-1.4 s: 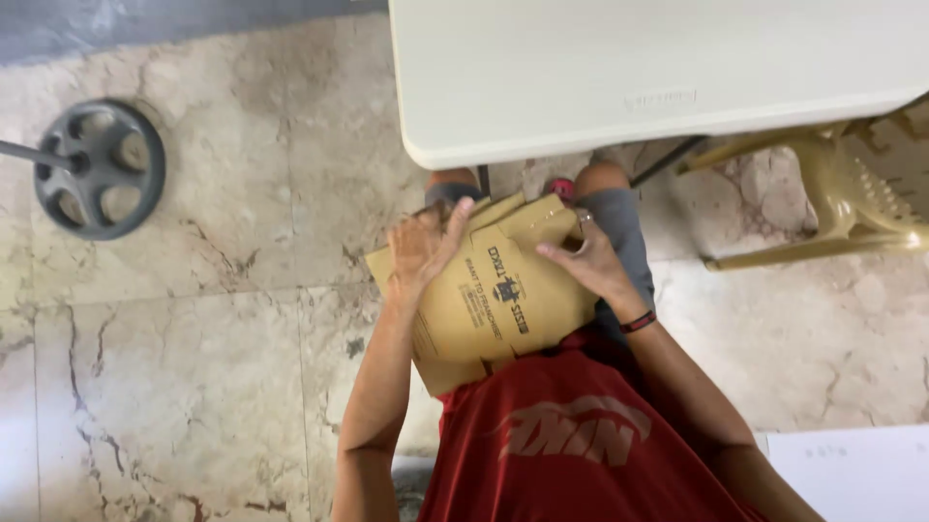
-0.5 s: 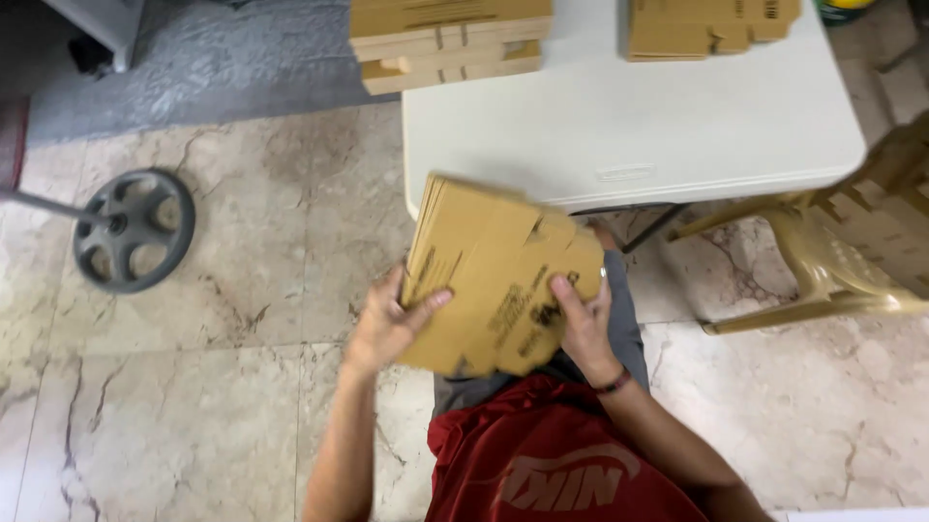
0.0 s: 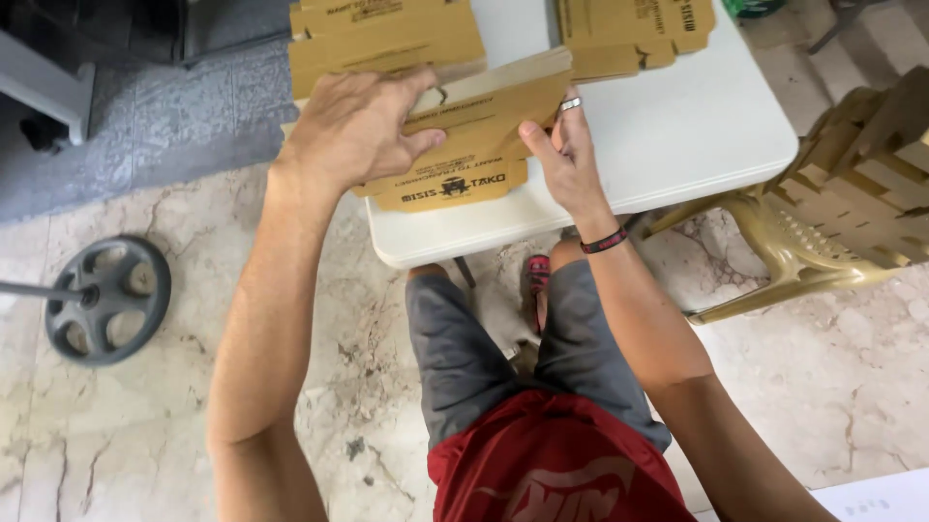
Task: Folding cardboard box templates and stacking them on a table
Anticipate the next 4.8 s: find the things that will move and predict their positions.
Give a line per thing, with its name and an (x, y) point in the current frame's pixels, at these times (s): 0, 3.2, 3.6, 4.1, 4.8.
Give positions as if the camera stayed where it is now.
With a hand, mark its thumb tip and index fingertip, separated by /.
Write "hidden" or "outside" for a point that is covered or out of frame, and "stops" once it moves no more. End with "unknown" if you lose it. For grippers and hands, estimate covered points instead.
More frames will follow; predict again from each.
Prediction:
bundle of flat brown cardboard box templates: (457, 138) (390, 10) (390, 10) hidden hidden
single flat brown cardboard box template: (634, 23) outside outside outside (389, 19)
left hand: (439, 145)/(426, 95) (501, 184)/(498, 158) (552, 102)/(532, 82) outside (288, 91)/(297, 84)
right hand: (530, 121)/(548, 67) outside (624, 113)/(633, 133) outside (491, 32)/(494, 28)

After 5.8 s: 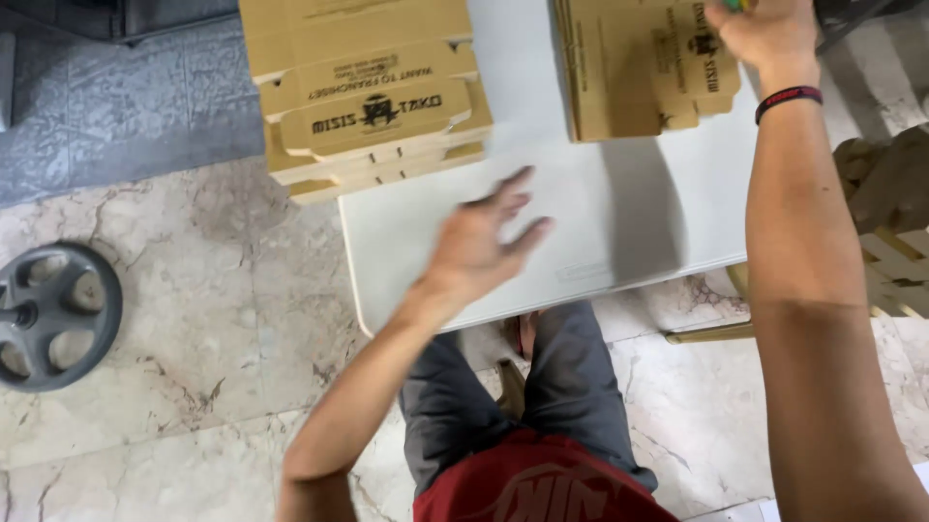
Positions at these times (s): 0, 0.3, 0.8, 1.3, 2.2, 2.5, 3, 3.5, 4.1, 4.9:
second bundle of flat brown cardboard box templates: (646, 58) (656, 48) (712, 97) (575, 228) (571, 219) (573, 232) (521, 344) (489, 442) (483, 438) (481, 485)
left hand: (539, 217)/(522, 161) (645, 114)/(592, 68) (649, 197)/(628, 156) (503, 252)/(445, 204) (484, 249)/(470, 225) (483, 256)/(471, 234) (478, 361)/(466, 337) (425, 403)/(417, 394) (437, 429)/(432, 411) (394, 396)/(411, 428)

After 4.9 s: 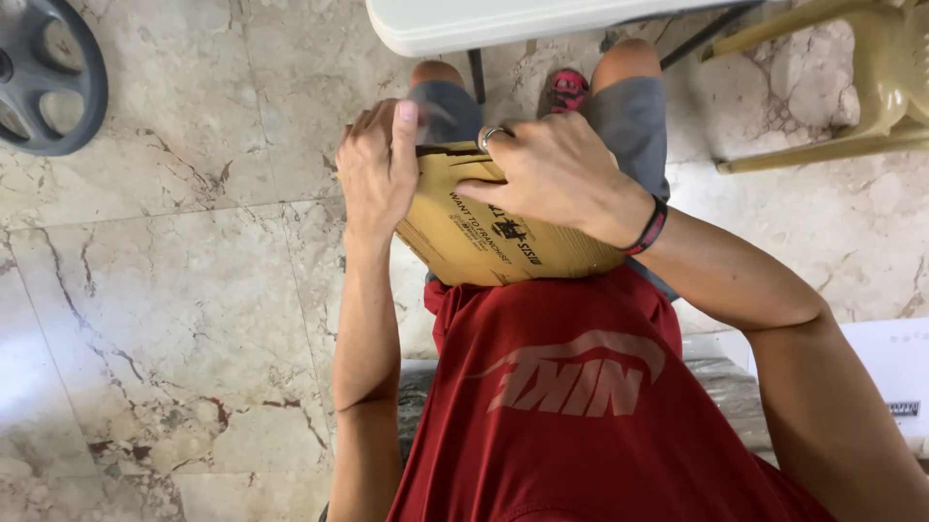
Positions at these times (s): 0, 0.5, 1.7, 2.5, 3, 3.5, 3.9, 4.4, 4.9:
left hand: (405, 104)/(423, 162) (375, 133)/(397, 192) (367, 149)/(390, 205) (370, 152)/(390, 206) (370, 154)/(390, 206) (375, 151)/(392, 204) stops
right hand: (460, 188)/(495, 161) (602, 241)/(561, 195) (581, 229)/(553, 200) (583, 219)/(554, 199) (571, 248)/(547, 198) (565, 236)/(538, 205) (560, 255)/(539, 201) (567, 211)/(538, 195) (551, 253)/(534, 198)

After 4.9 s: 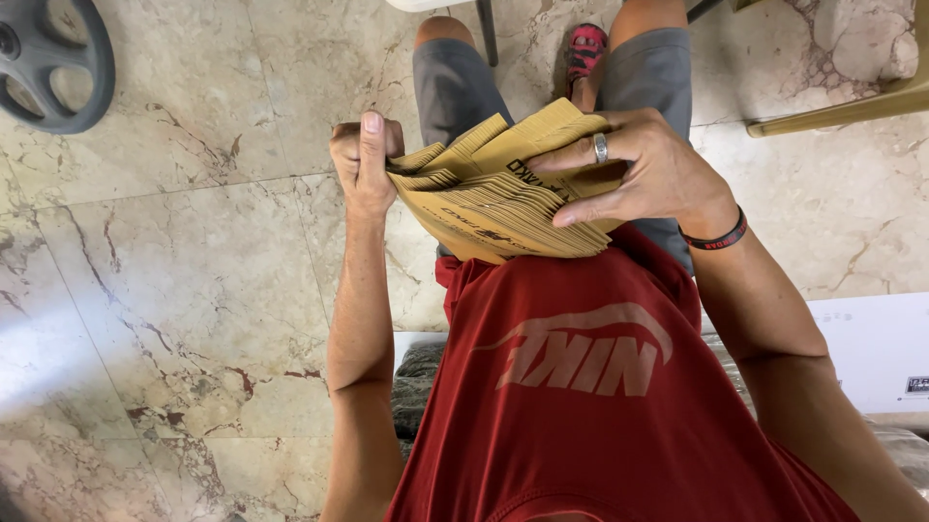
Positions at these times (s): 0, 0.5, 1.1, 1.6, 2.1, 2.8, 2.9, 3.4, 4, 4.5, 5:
second bundle of flat brown cardboard box templates: (504, 188) (499, 187) (499, 185) (496, 188) (497, 185) (494, 189) (494, 185) (495, 185) (498, 185) (499, 174) (515, 173)
left hand: (371, 118)/(392, 176) (375, 120)/(372, 172) (378, 120)/(371, 170) (380, 119)/(377, 172) (382, 117)/(375, 170) (386, 115)/(377, 167) (386, 115)/(377, 168) (388, 117)/(379, 169) (390, 116)/(380, 167) (430, 89)/(437, 133) (473, 139)/(490, 90)
right hand: (556, 228)/(538, 168) (558, 157)/(528, 136) (543, 227)/(523, 144) (549, 157)/(512, 156) (534, 225)/(513, 157) (534, 221)/(501, 159) (524, 240)/(501, 158) (524, 223)/(507, 159) (520, 185)/(518, 134) (516, 211)/(517, 205) outside

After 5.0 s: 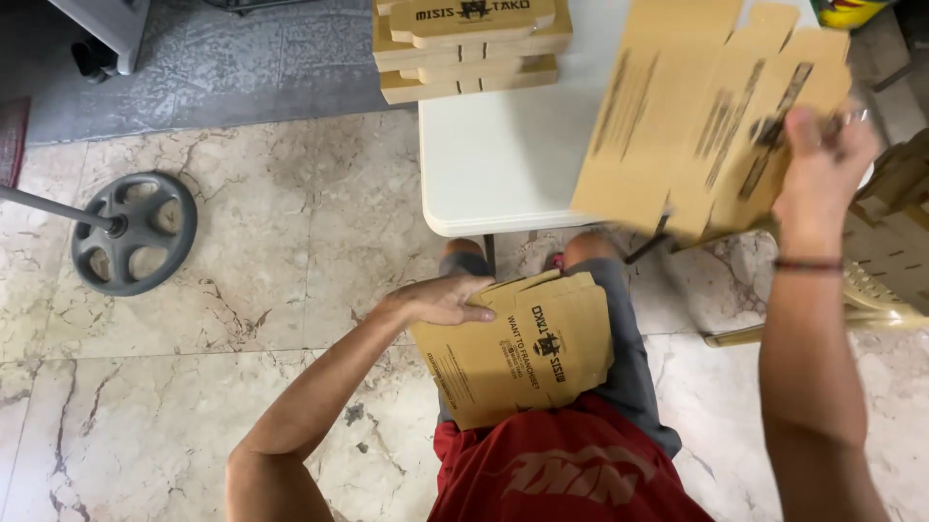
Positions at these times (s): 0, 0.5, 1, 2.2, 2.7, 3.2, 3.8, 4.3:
second bundle of flat brown cardboard box templates: (515, 348) (532, 359) (576, 305) (496, 82) (486, 39) outside outside outside
single flat brown cardboard box template: (711, 123) (691, 120) stops
left hand: (486, 317)/(499, 287) (539, 338)/(546, 301) (518, 336)/(487, 362) (407, 106)/(394, 78) unknown
right hand: (776, 114)/(800, 124) (539, 347)/(527, 286) (607, 294)/(582, 269) (600, 70)/(622, 27) unknown

